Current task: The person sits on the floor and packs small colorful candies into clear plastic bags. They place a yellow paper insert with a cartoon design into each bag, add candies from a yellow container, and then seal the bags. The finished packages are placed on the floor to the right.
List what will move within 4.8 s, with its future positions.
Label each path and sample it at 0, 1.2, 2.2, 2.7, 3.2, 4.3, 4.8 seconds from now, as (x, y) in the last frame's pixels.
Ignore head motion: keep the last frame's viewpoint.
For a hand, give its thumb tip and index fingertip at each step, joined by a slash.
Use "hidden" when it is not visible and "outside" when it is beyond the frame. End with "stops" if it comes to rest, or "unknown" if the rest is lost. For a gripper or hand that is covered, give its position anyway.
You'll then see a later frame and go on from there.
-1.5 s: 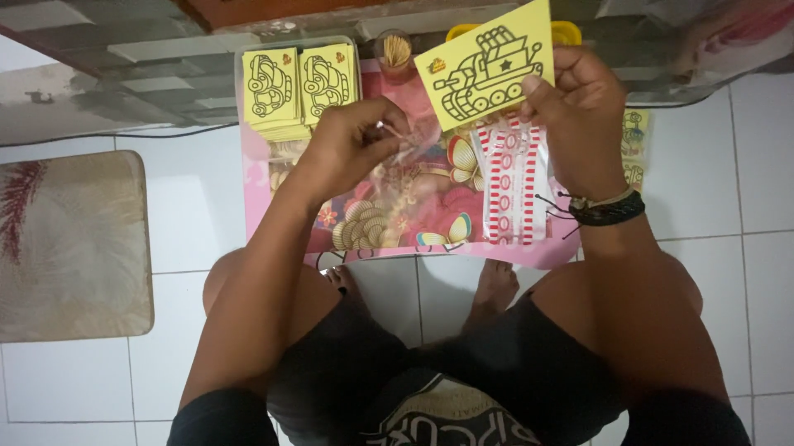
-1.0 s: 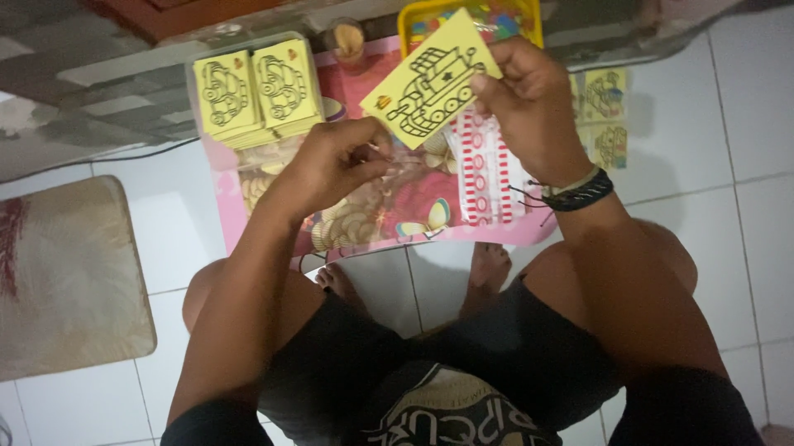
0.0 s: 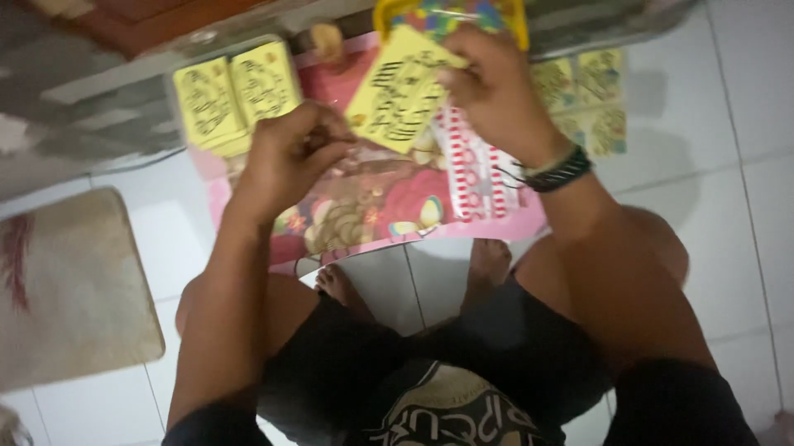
yellow card with tank drawing: (399, 89) (378, 147) (371, 166) (363, 148) (381, 185) (360, 174) (358, 173)
clear plastic bag: (360, 173) (376, 153) (373, 161) (365, 140) (380, 176) (359, 163) (356, 162)
left hand: (354, 148)/(346, 137) (363, 131)/(354, 127) (372, 150)/(379, 142) (354, 117)/(343, 66) (376, 159)/(381, 129) (346, 139)/(335, 139) (342, 135)/(334, 137)
right hand: (434, 65)/(446, 71) (404, 122)/(419, 127) (403, 150)/(411, 158) (391, 127)/(383, 110) (389, 139)/(384, 135) (470, 22)/(472, 35) outside

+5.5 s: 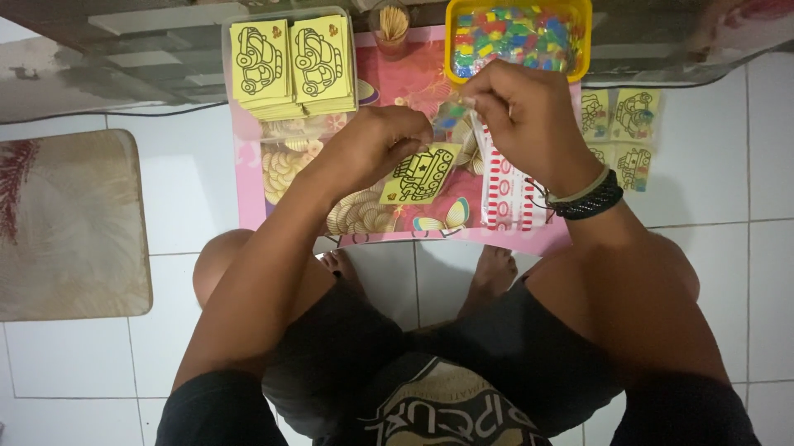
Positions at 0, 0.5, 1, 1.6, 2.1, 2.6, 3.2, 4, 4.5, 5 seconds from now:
yellow card with tank drawing: (419, 173) (419, 168) (411, 171) (410, 168) (411, 166) (418, 163) (413, 162) (418, 158) (426, 163) (395, 180)
clear plastic bag: (423, 166) (422, 162) (414, 165) (414, 162) (414, 160) (420, 157) (416, 157) (421, 151) (429, 155) (399, 171)
small packet of colorful candies: (449, 116) (441, 138) (431, 157) (428, 159) (428, 165) (438, 164) (425, 175) (436, 172) (445, 173) (409, 193)
left hand: (425, 145)/(422, 148) (423, 146)/(427, 146) (422, 147)/(425, 145) (426, 137)/(422, 139) (425, 132)/(424, 133) (427, 131)/(425, 128) (425, 131)/(425, 129) (423, 126)/(422, 120) (420, 129)/(423, 129) (396, 141)/(392, 151)
right hand: (472, 91)/(469, 98) (448, 131)/(445, 129) (442, 133)/(439, 135) (439, 133)/(445, 131) (443, 157)/(445, 144) (443, 135)/(442, 137) (452, 147)/(452, 140) (448, 130)/(450, 131) (452, 135)/(460, 132) (438, 59)/(436, 56)

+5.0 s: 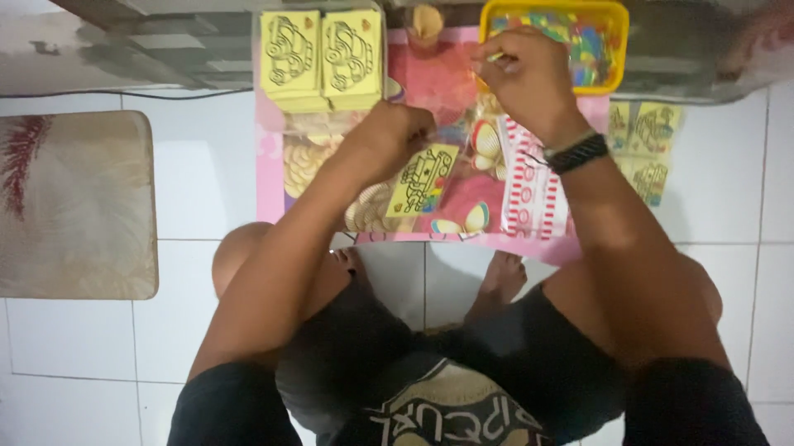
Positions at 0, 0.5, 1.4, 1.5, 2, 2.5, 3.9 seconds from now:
yellow card with tank drawing: (422, 180) (381, 166) (380, 165) (382, 164) (383, 161) (383, 160) (457, 165)
clear plastic bag: (427, 171) (387, 158) (386, 156) (387, 156) (388, 153) (388, 152) (460, 160)
small packet of colorful candies: (435, 193) hidden hidden hidden hidden hidden (474, 176)
wooden toothpick: hidden hidden hidden hidden (438, 12) (441, 3) (475, 133)
left hand: (427, 140)/(422, 150) (370, 131)/(376, 133) (367, 132)/(376, 134) (372, 129)/(377, 132) (373, 128)/(385, 128) (373, 125)/(384, 130) (455, 143)/(458, 147)
right hand: (475, 61)/(474, 57) (421, 37)/(441, 38) (452, 26)/(439, 33) (451, 22)/(443, 28) (451, 15)/(440, 15) (448, 2)/(438, 2) (482, 137)/(479, 139)

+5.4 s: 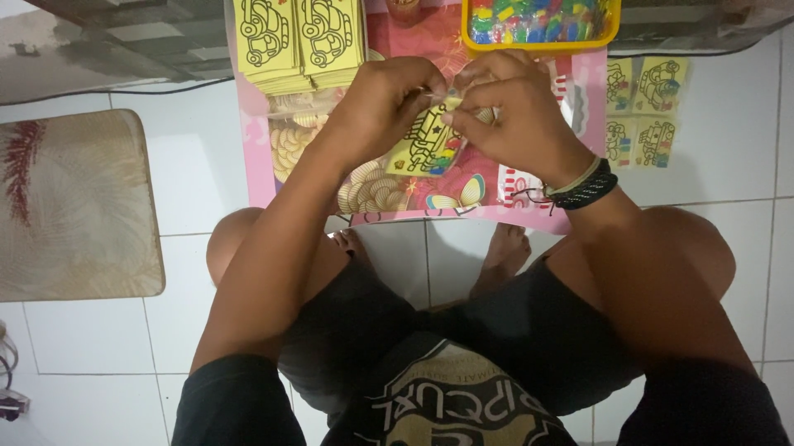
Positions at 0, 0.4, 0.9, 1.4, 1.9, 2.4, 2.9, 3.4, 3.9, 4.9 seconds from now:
yellow card with tank drawing: (428, 139) (443, 145) (445, 130) (450, 112) (451, 99) (446, 85) (438, 81) (443, 84) (452, 88) (452, 100)
clear plastic bag: (432, 133) (445, 136) (447, 122) (452, 99) (453, 86) (448, 72) (440, 69) (445, 73) (454, 78) (454, 90)
small packet of colorful candies: (443, 155) (463, 169) (462, 151) (468, 131) (471, 120) (470, 108) (460, 106) (463, 110) (473, 110) (469, 119)
left hand: (434, 96)/(436, 99) (442, 95)/(442, 99) (442, 84)/(440, 85) (442, 63)/(436, 22) (422, 45)/(424, 14) (400, 27)/(398, 8) (387, 19)/(381, 7) (401, 23)/(389, 6) (414, 35)/(407, 11) (439, 67)/(451, 45)
right hand: (448, 117)/(457, 119) (457, 97)/(457, 98) (468, 85)/(471, 83) (485, 61)/outside (501, 36)/(493, 58) (499, 55)/(487, 53) (477, 82)/(476, 82) (472, 82)/(486, 87) (495, 47)/(494, 56) (496, 46)/(493, 70)

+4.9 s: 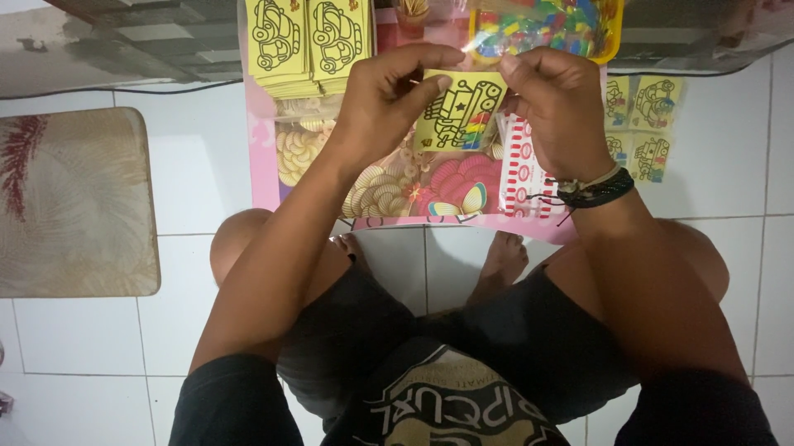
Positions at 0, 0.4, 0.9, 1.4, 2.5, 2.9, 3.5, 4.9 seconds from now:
yellow card with tank drawing: (459, 111) (452, 101) (452, 106) (458, 109) (644, 98) (741, 151) (655, 166) (629, 161)
clear plastic bag: (462, 102) (454, 94) (453, 106) (459, 109) (646, 99) (743, 151) (657, 167) (629, 161)
small packet of colorful candies: (475, 130) (470, 125) (466, 125) (477, 129) (683, 123) (747, 176) (665, 185) hidden
left hand: (448, 80)/(461, 59) (442, 76)/(441, 36) (440, 89)/(438, 76) (446, 83)/(436, 88) (517, 103)/(518, 94) (526, 138)/(540, 125) (529, 141)/(537, 133) (614, 124)/(620, 121)
right hand: (503, 62)/(499, 84) (493, 74)/(510, 18) (481, 84)/(483, 66) (488, 74)/(499, 82) (693, 85)/(704, 109) (763, 158)/(773, 172) (675, 169)/(672, 171) (645, 126)/(672, 126)

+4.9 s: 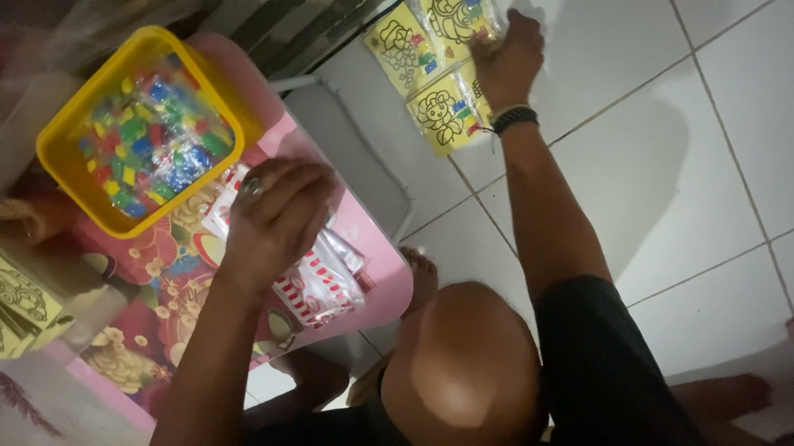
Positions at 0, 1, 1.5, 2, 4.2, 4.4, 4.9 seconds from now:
clear plastic bag: hidden hidden hidden (264, 259) (177, 194) (133, 217) outside
left hand: (325, 192)/(330, 184) (350, 147)/(356, 143) (238, 222)/(239, 226) (158, 343)/(140, 321) (298, 260)/(264, 222) (247, 322)/(162, 244) outside
right hand: (476, 33)/(507, 9) (465, 93)/(497, 55) (497, 94)/(496, 83) (255, 225)/(236, 218) (197, 138)/(215, 158) (181, 129)/(216, 143) (86, 406)/(105, 398)

